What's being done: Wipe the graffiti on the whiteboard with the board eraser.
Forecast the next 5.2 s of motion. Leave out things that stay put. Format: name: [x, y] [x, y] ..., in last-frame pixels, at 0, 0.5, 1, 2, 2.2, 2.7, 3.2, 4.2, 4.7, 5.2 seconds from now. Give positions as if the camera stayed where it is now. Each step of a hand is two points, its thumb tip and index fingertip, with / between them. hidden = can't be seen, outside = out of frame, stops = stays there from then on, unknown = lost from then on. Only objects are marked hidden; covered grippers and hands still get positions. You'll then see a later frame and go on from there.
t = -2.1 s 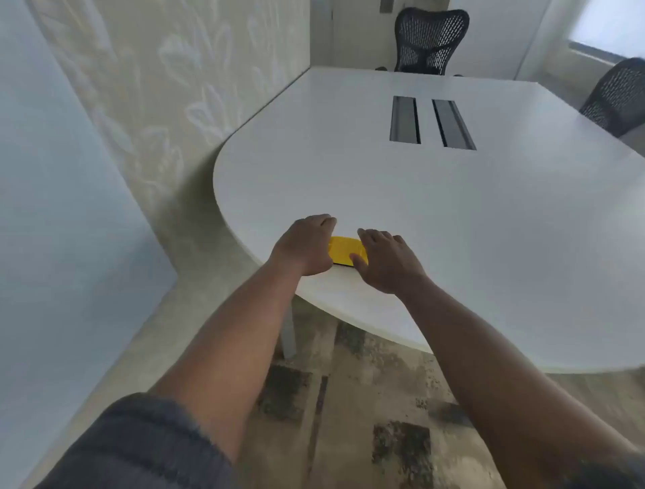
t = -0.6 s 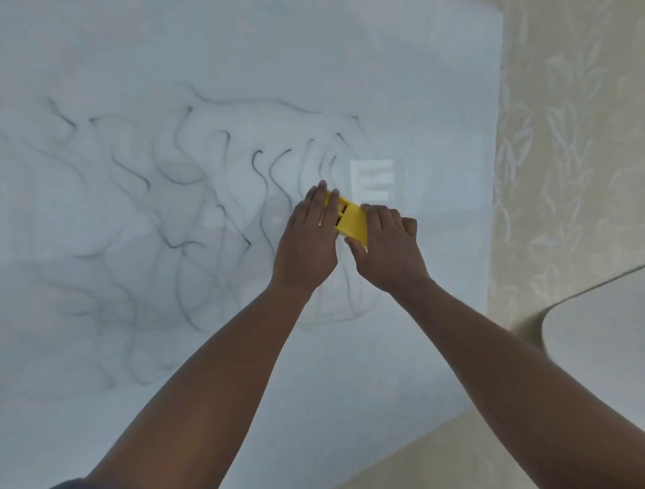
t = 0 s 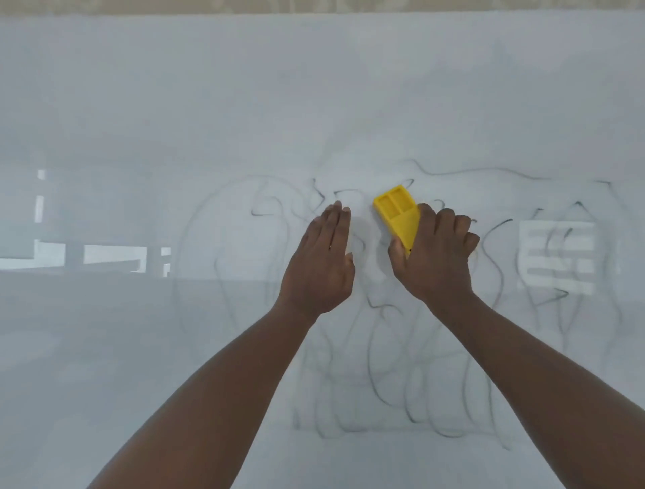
yellow board eraser: [405, 223] [325, 189] [181, 248] [261, 386] [235, 308] [381, 186] [457, 173] [485, 240] [302, 297] [459, 323]
left hand: [343, 254]/[340, 212] [167, 240]/[158, 205] [139, 248]/[134, 217] [192, 257]/[181, 222] [192, 256]/[180, 222] [258, 215]/[244, 177] [258, 221]/[246, 185] [264, 240]/[254, 204] [258, 253]/[249, 216] [257, 265]/[246, 229]
right hand: [401, 242]/[429, 217] [311, 193]/[342, 171] [176, 255]/[181, 222] [252, 403]/[244, 374] [229, 316]/[230, 283] [373, 190]/[399, 166] [447, 169]/[483, 158] [474, 240]/[513, 238] [298, 302]/[313, 274] [443, 320]/[487, 323]

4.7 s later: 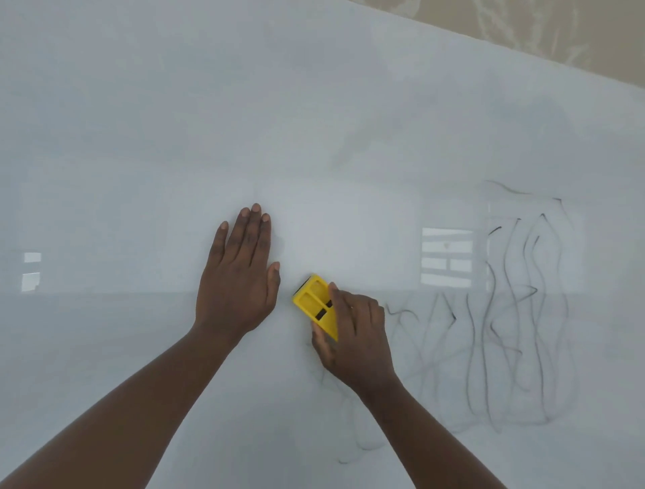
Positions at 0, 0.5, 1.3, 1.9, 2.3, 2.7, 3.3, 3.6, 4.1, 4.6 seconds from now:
yellow board eraser: [324, 310] [472, 324] [358, 450] [476, 424] [385, 396] [414, 344] [409, 381] [447, 297] [538, 208] [546, 193]
left hand: [269, 260]/[258, 215] [270, 274]/[257, 231] [288, 296]/[274, 251] [332, 266]/[317, 224] [332, 266]/[318, 223] [331, 268]/[317, 226] [338, 270]/[330, 226] [409, 255]/[404, 211] [437, 227]/[423, 189] [428, 231]/[418, 193]
right hand: [319, 316]/[336, 283] [462, 323]/[494, 322] [367, 464]/[333, 456] [494, 434]/[460, 437] [398, 407]/[359, 403] [407, 353]/[424, 324] [401, 389]/[413, 357] [441, 305]/[453, 276] [530, 210]/[557, 199] [538, 194]/[564, 188]

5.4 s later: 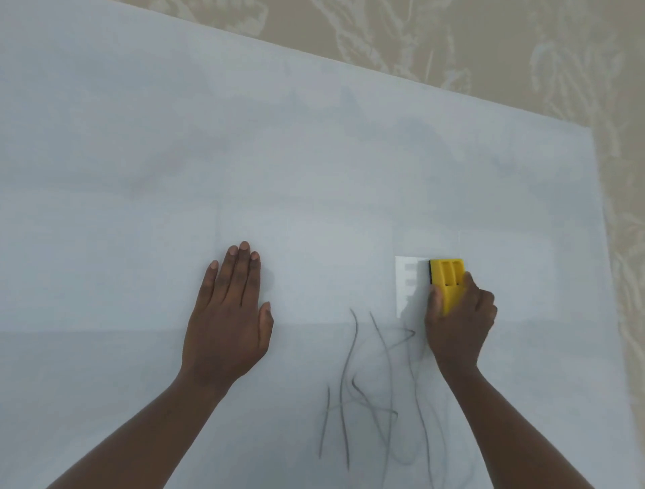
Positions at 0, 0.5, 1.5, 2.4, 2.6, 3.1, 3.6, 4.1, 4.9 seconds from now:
yellow board eraser: [448, 288] [450, 330] [485, 419] outside [424, 465] [339, 415] [428, 432] [341, 336] [262, 373]
left hand: [259, 300]/[245, 255] [260, 306]/[247, 260] [257, 351]/[243, 303] [257, 353]/[244, 304] [258, 352]/[243, 304] [257, 351]/[245, 304] [257, 353]/[244, 305] [254, 360]/[245, 310] [214, 408]/[211, 345]
right hand: [439, 289]/[469, 280] [434, 329]/[468, 327] [469, 432]/[499, 414] outside/[338, 488] [409, 484]/[439, 457] [324, 420]/[359, 394] [412, 438]/[443, 418] [324, 343]/[354, 315] [274, 402]/[287, 332]

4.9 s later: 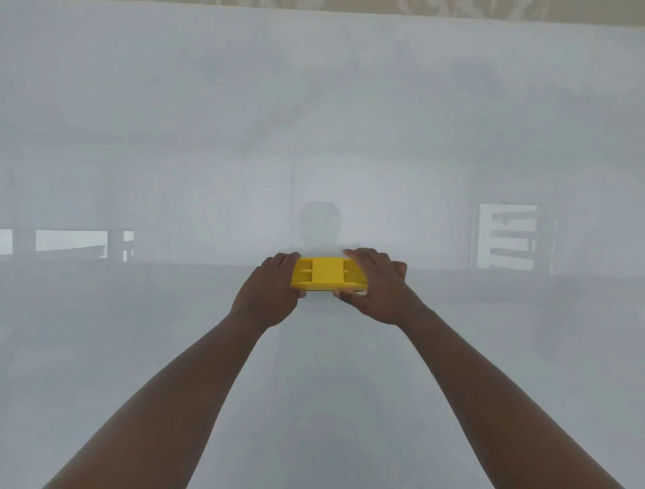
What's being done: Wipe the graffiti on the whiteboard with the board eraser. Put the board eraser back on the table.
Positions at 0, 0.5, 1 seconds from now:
yellow board eraser: [329, 273] [436, 334] outside
left hand: [300, 290]/[296, 255] [396, 344]/[394, 302] outside
right hand: [335, 289]/[345, 249] [460, 358]/[471, 318] outside

